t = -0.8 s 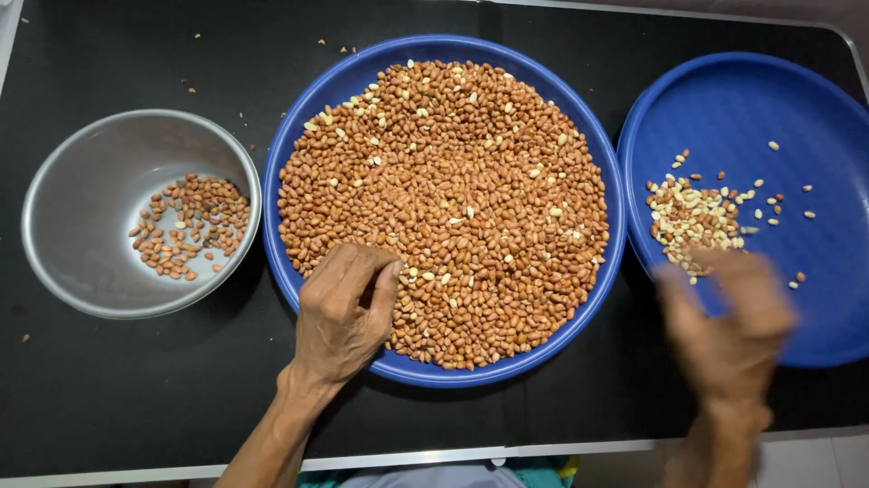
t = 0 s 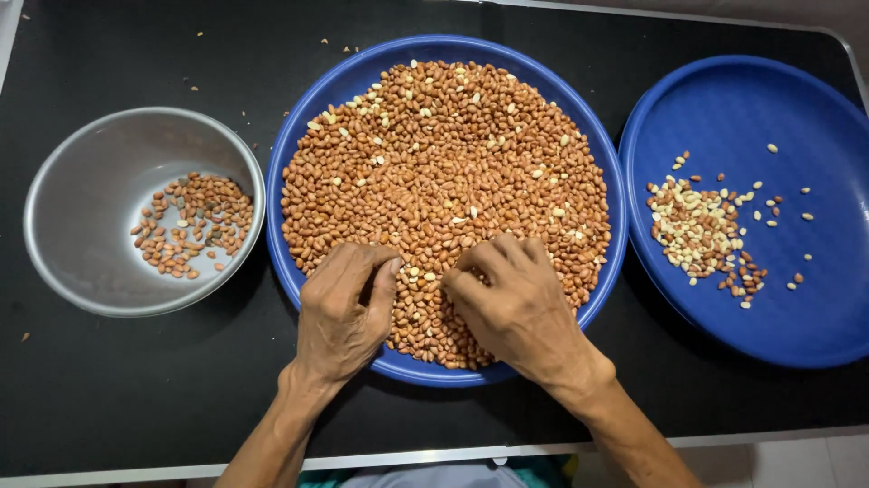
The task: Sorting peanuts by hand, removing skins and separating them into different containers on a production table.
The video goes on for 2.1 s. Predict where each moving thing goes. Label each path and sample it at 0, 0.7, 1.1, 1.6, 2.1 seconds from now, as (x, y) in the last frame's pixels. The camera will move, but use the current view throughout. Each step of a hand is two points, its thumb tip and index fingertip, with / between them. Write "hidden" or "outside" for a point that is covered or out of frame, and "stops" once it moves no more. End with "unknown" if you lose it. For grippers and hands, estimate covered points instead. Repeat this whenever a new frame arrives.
right hand: (449, 280)/(451, 281) (696, 226)/(709, 213) (466, 287)/(459, 276) (435, 274)/(431, 278) (444, 273)/(435, 273)

